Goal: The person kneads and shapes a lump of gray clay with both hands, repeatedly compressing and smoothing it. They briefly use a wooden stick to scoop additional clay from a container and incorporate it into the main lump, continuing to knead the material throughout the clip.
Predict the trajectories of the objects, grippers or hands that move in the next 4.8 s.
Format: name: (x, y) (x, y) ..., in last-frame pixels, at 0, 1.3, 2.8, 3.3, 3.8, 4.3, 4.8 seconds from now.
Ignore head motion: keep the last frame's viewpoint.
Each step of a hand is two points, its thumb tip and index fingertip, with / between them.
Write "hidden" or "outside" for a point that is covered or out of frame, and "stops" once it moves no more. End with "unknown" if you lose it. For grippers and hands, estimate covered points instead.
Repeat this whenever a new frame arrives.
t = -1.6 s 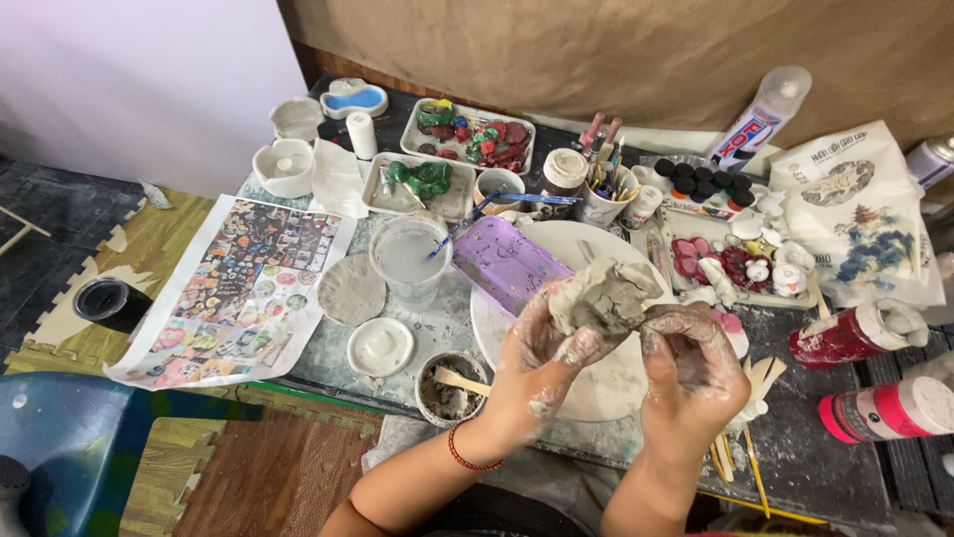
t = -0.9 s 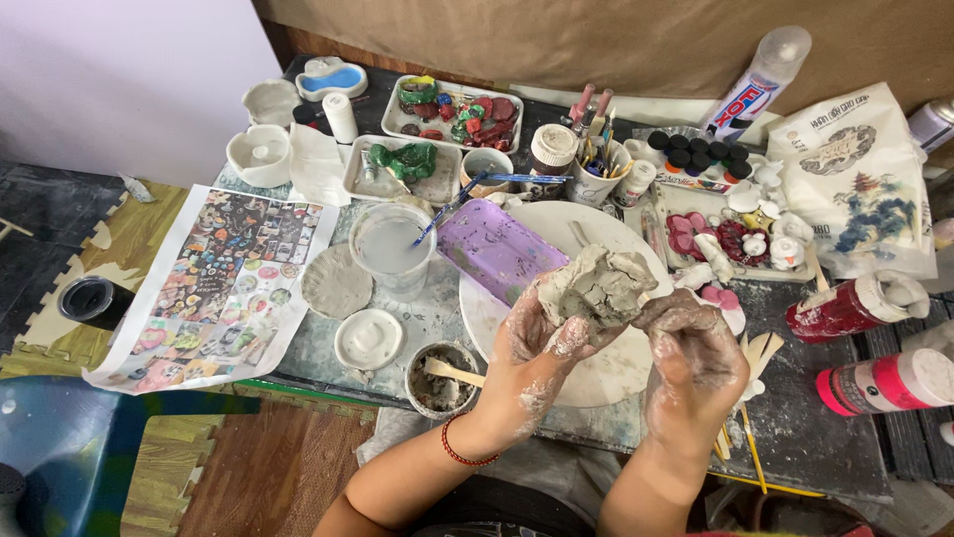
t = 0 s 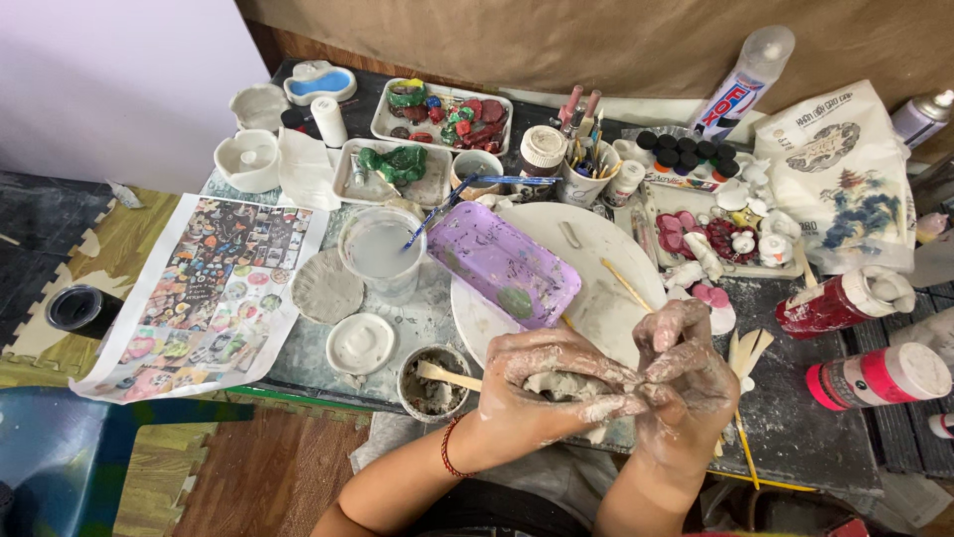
lump of gray clay: (566, 388) (548, 428) (526, 399) (559, 379) (559, 387) (569, 406) (557, 371)
left hand: (619, 409)/(621, 373) (579, 459)/(588, 426) (580, 412)/(572, 390) (598, 404)/(602, 380) (610, 407)/(612, 391) (605, 421)/(628, 386) (598, 374)/(617, 339)
right hand: (655, 403)/(646, 384) (608, 447)/(647, 380) (642, 454)/(623, 411) (615, 419)/(648, 390) (629, 414)/(660, 383) (665, 382)/(675, 363) (648, 376)/(665, 374)

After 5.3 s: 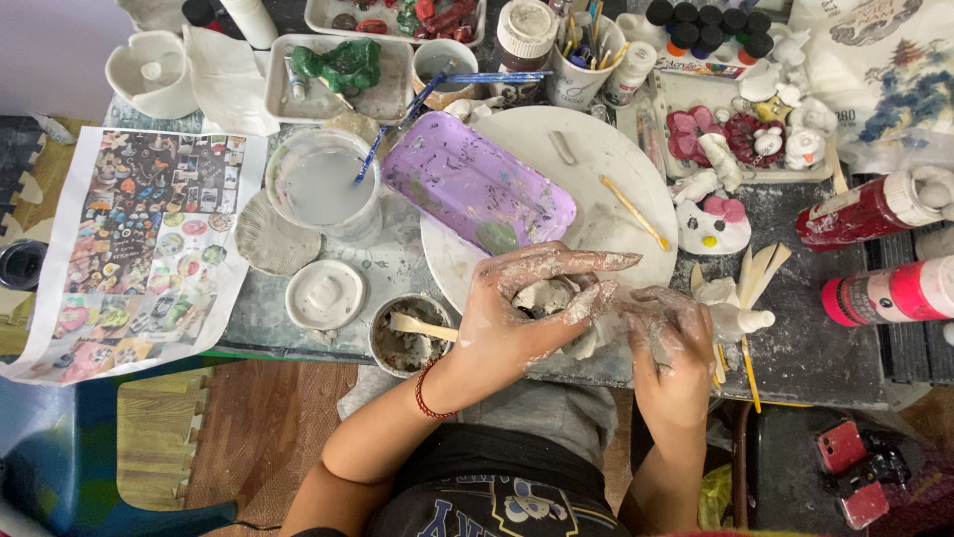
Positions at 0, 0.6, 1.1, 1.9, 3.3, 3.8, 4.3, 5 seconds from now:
lump of gray clay: (555, 303) (559, 302) (561, 299) (555, 289) (573, 305) (639, 365) (675, 370) (708, 384)
left hand: (601, 303)/(615, 262) (602, 305)/(621, 263) (611, 305)/(630, 261) (603, 283)/(614, 256) (622, 305)/(634, 285) (689, 377)/(701, 357) (692, 359)/(711, 346) (673, 338)/(729, 341)
right hand: (633, 323)/(635, 305) (628, 333)/(627, 323) (627, 360)/(634, 341) (622, 357)/(646, 329) (647, 368)/(669, 373) (731, 408)/(717, 408) (783, 384)/(783, 361) (837, 450)/(832, 403)

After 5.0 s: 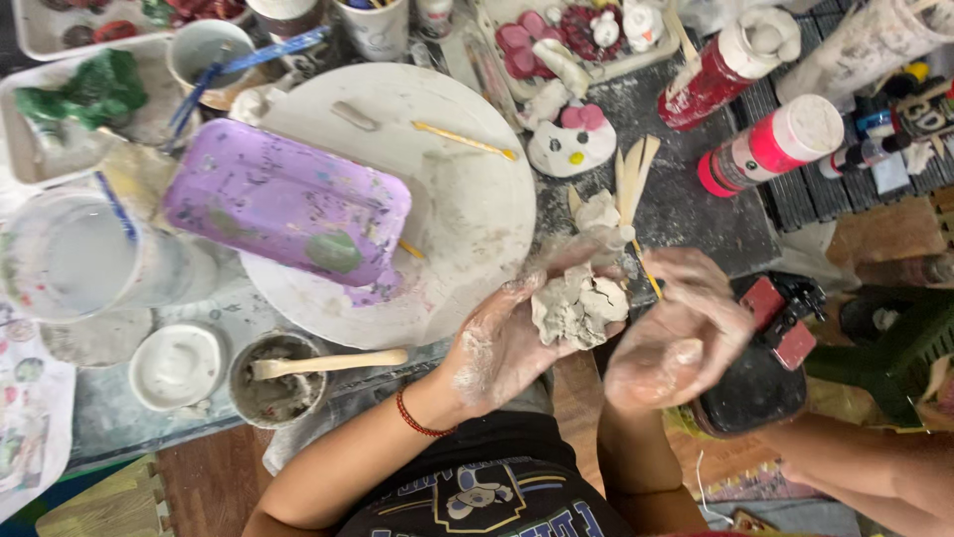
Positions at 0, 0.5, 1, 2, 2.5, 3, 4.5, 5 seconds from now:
lump of gray clay: (578, 307) (506, 306) (489, 320) (485, 313) (496, 317) (511, 316) (598, 303) (503, 312)
left hand: (526, 275)/(591, 252) (456, 248)/(508, 297) (437, 252)/(459, 323) (384, 261)/(521, 208) (406, 269)/(531, 195) (484, 285)/(513, 195) (431, 305)/(436, 172) (382, 268)/(482, 185)
right hand: (696, 337)/(686, 288) (634, 343)/(615, 269) (567, 381)/(572, 299) (521, 314)/(510, 285) (537, 313)/(539, 263) (611, 319)/(554, 249) (730, 253)/(631, 328) (550, 385)/(469, 312)

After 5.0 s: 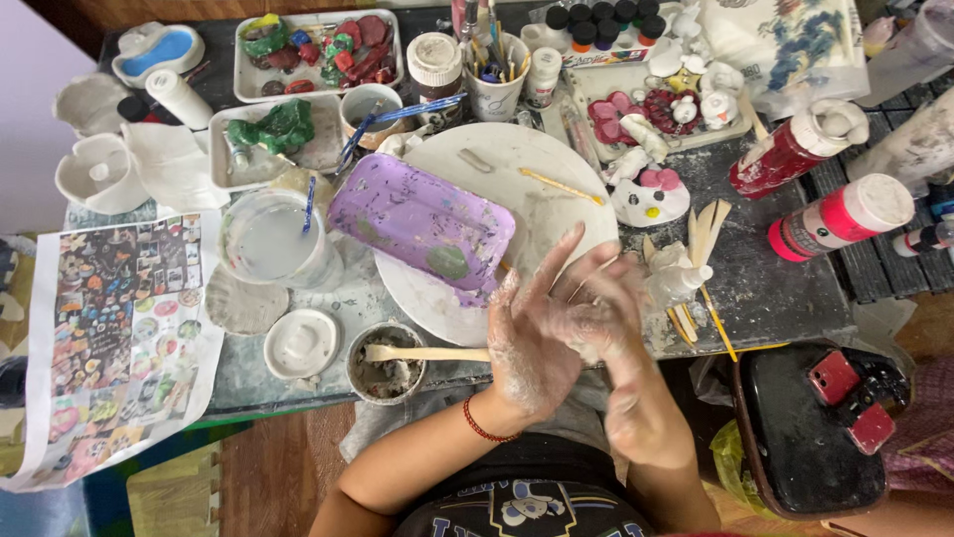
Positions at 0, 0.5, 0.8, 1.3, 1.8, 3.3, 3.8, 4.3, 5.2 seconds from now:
lump of gray clay: (593, 328) (552, 371) (574, 355) (634, 363) (627, 373) (588, 317) (593, 338) (609, 347) (588, 322)
left hand: (500, 277)/(582, 228) (526, 275)/(524, 349) (459, 307)/(562, 307) (625, 385)/(624, 317) (613, 383)/(622, 344) (604, 349)/(600, 295) (613, 368)/(604, 311) (610, 384)/(607, 315) (547, 316)/(571, 295)
right hand: (633, 393)/(560, 328) (624, 419)/(674, 320) (536, 393)/(599, 311) (614, 377)/(627, 339) (621, 389)/(617, 342) (734, 425)/(647, 256) (624, 356)/(616, 314) (638, 353)/(609, 311) (595, 367)/(562, 297)

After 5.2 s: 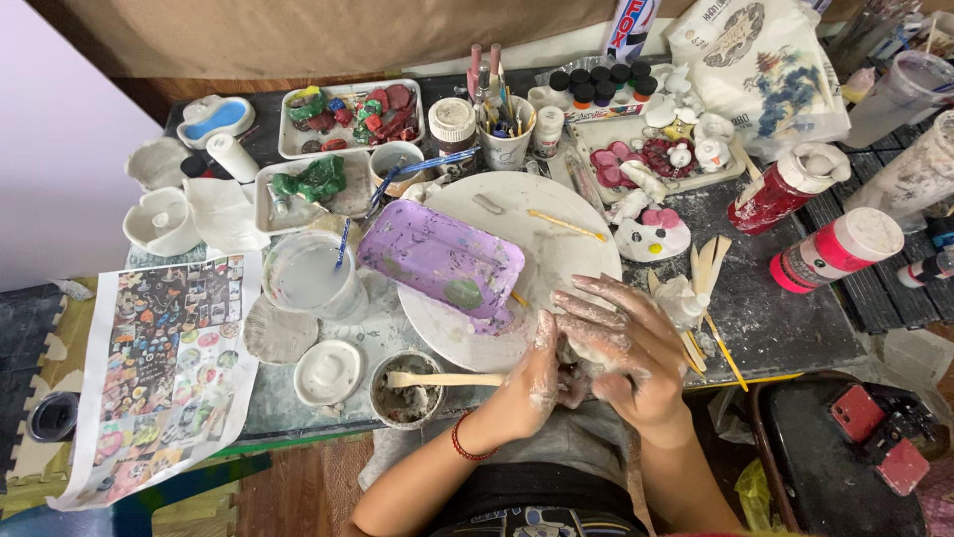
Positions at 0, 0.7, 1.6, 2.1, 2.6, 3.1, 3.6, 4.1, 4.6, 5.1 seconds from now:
lump of gray clay: (593, 346) (597, 364) (578, 335) (562, 330) (537, 308) (533, 300) (536, 307) (543, 329) (530, 325) (522, 326)
left hand: (557, 344)/(580, 326) (592, 365)/(597, 335) (572, 372)/(559, 304) (560, 335)/(564, 310) (533, 310)/(537, 297) (537, 330)/(503, 239) (530, 331)/(512, 238) (547, 350)/(525, 282) (526, 335)/(508, 273) (522, 343)/(522, 309)
right hand: (596, 381)/(565, 320) (617, 387)/(619, 322) (601, 421)/(628, 272) (583, 357)/(590, 287) (550, 307)/(558, 277) (550, 311)/(547, 244) (594, 331)/(560, 277) (545, 362)/(582, 287) (535, 356)/(582, 298) (547, 349)/(565, 324)

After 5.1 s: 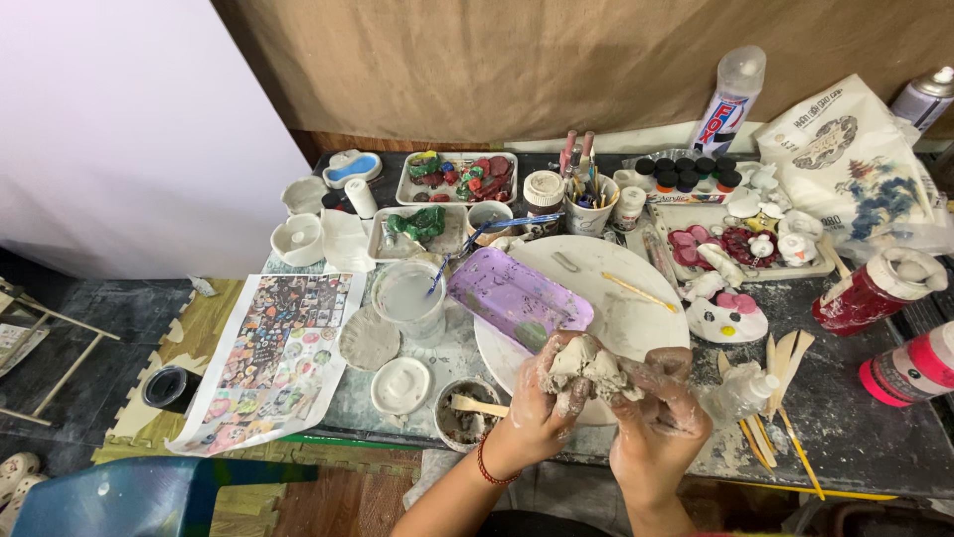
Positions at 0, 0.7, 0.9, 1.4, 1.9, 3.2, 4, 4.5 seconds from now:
lump of gray clay: (590, 368) (593, 361) (607, 376) (603, 367) (610, 377) (613, 381) (606, 369) (583, 364)
left hand: (589, 384)/(592, 352) (579, 378)/(591, 352) (596, 386)/(605, 363) (610, 369)/(622, 351) (600, 366)/(608, 359) (602, 394)/(580, 350) (606, 404)/(603, 375) (593, 388)/(586, 341)
right hand: (612, 395)/(631, 374) (629, 401)/(678, 346) (642, 399)/(636, 340) (623, 354)/(628, 351) (645, 385)/(635, 350) (638, 386)/(602, 387) (644, 409)/(608, 330) (715, 442)/(687, 304)

